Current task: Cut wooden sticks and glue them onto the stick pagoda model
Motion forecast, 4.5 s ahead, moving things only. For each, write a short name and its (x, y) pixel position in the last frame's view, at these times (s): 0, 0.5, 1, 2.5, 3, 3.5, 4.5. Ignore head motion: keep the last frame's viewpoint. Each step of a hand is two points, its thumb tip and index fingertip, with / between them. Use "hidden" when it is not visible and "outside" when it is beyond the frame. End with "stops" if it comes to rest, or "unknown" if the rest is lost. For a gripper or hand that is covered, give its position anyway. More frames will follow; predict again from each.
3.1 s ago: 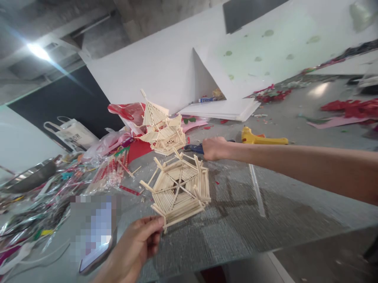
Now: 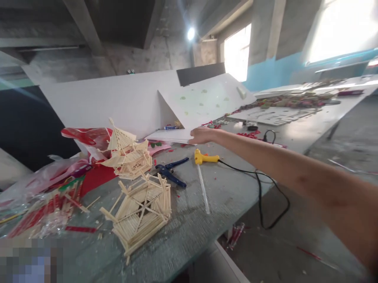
yellow hot glue gun: (203, 158) (199, 154) (209, 137) hidden hidden hidden (192, 158)
short wooden stick piece: hidden hidden (143, 259) (134, 250) (115, 260) (114, 249) (126, 242)
right hand: (187, 146)/(192, 143) (199, 157)/(200, 154) (205, 150)/(205, 151) unknown

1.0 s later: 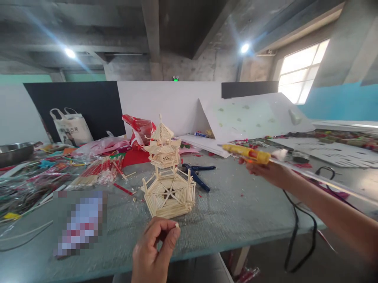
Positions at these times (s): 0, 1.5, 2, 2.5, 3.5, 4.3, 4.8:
yellow hot glue gun: (248, 153) hidden hidden hidden (222, 170) stops
short wooden stick piece: (177, 225) (175, 213) (164, 212) (150, 212) (156, 213) stops
left hand: (177, 227)/(177, 233) (171, 219)/(173, 217) (158, 217)/(160, 217) (153, 212)/(147, 218) (159, 209)/(154, 216) stops

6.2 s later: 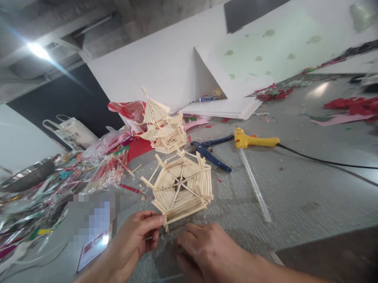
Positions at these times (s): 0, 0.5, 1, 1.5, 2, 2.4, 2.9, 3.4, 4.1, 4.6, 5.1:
left hand: (168, 216)/(164, 221) (165, 215)/(161, 223) (167, 218)/(163, 223) (162, 219)/(158, 228) (146, 245)/(149, 253) (135, 242)/(139, 270) (128, 241)/(130, 273) (144, 227)/(148, 240) (158, 222)/(157, 227) (164, 219)/(160, 231) (165, 216)/(160, 233)
right hand: (178, 257)/(180, 254) (179, 257)/(180, 254) (180, 259)/(181, 256) (181, 259)/(183, 258) (187, 267)/(190, 274) (189, 273)/outside (190, 269)/(205, 278) (191, 268)/(205, 277) (185, 275)/(187, 274) (185, 278)/(181, 270) (185, 281)/(182, 272)

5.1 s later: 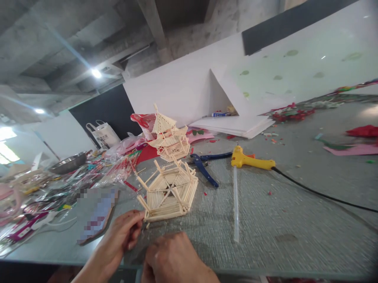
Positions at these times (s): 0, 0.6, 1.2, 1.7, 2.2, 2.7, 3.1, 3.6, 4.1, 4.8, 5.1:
left hand: (146, 211)/(140, 225) (147, 210)/(141, 223) (125, 193)/(119, 200) (137, 208)/(136, 213) (145, 211)/(143, 218) stops
right hand: (149, 270)/(149, 264) (147, 269)/(149, 265) (152, 270)/(155, 269) (161, 260)/(158, 270) (161, 260)/(159, 270) (161, 260)/(158, 269) (161, 259)/(159, 268) stops

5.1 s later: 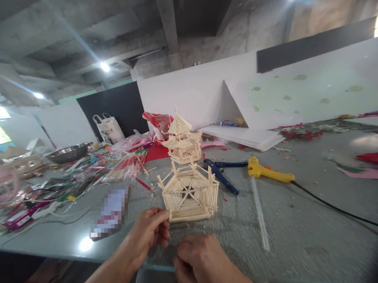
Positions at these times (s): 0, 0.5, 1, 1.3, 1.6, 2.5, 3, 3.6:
left hand: (173, 211)/(167, 220) (156, 199)/(151, 209) (152, 177)/(149, 179) (159, 178)/(158, 176) (159, 176)/(157, 176) (167, 218)/(163, 220) (172, 216)/(167, 220) (173, 215)/(167, 220)
right hand: (184, 262)/(183, 270) (185, 261)/(186, 273) (186, 255)/(191, 269) (182, 254)/(191, 266) (183, 254)/(192, 266) (183, 264)/(192, 275) (182, 265)/(188, 278) (181, 265)/(187, 277)

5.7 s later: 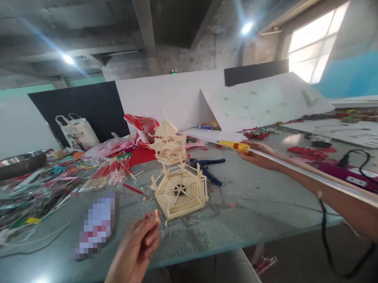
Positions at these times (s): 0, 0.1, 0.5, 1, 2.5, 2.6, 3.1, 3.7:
yellow hot glue gun: hidden (237, 149) (227, 208) (225, 223) (214, 217) (215, 208) (197, 222) (196, 221)
short wooden stick piece: (157, 215) (159, 217) (167, 217) (168, 215) (165, 212) (155, 210) (150, 209) (153, 210)
left hand: (157, 218)/(159, 218) (160, 219)/(161, 223) (168, 216)/(165, 219) (169, 217)/(167, 221) (165, 215)/(162, 218) (158, 213)/(155, 215) (153, 210)/(152, 219) (156, 212)/(154, 223)

